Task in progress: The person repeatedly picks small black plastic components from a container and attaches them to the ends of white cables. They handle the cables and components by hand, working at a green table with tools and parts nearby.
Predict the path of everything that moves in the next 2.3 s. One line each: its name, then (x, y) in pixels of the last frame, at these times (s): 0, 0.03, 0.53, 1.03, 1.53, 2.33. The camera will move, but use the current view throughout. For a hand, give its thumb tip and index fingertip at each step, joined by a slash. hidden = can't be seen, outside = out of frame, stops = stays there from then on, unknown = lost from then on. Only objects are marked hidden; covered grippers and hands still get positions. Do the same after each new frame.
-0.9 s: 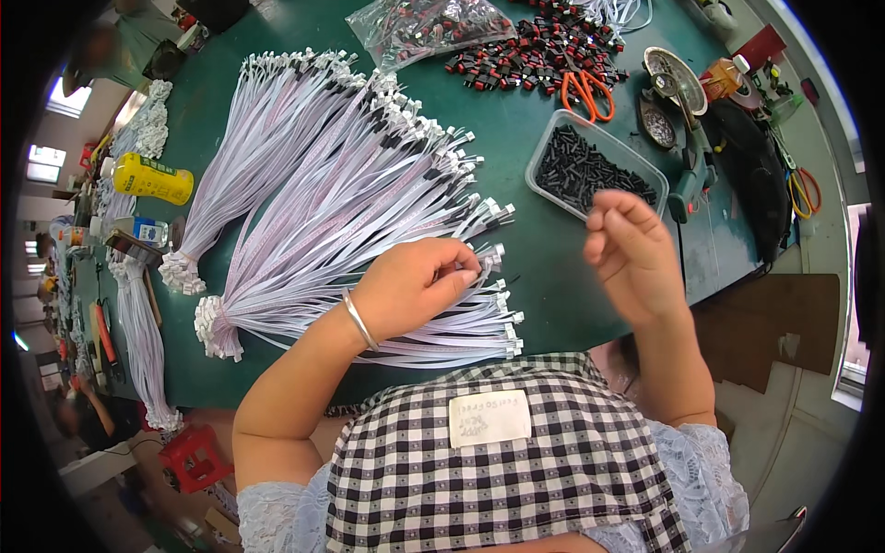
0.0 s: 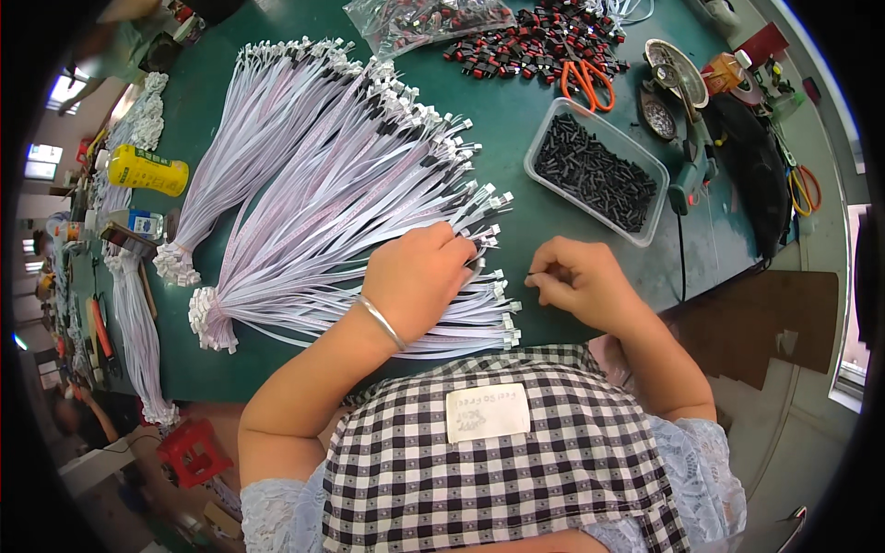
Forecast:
small black plastic sleeve: (531, 279) (530, 280) (549, 255) (552, 251) (526, 257) (507, 248)
left hand: (461, 268)/(466, 256) (461, 268)/(467, 256) (449, 282)/(470, 265) (454, 270)/(461, 262) (468, 287)/(479, 273) (458, 277)/(457, 269)
right hand: (536, 283)/(535, 274) (536, 286)/(535, 278) (554, 256)/(548, 248) (547, 256)/(553, 253) (534, 261)/(531, 253) (514, 253)/(513, 242)

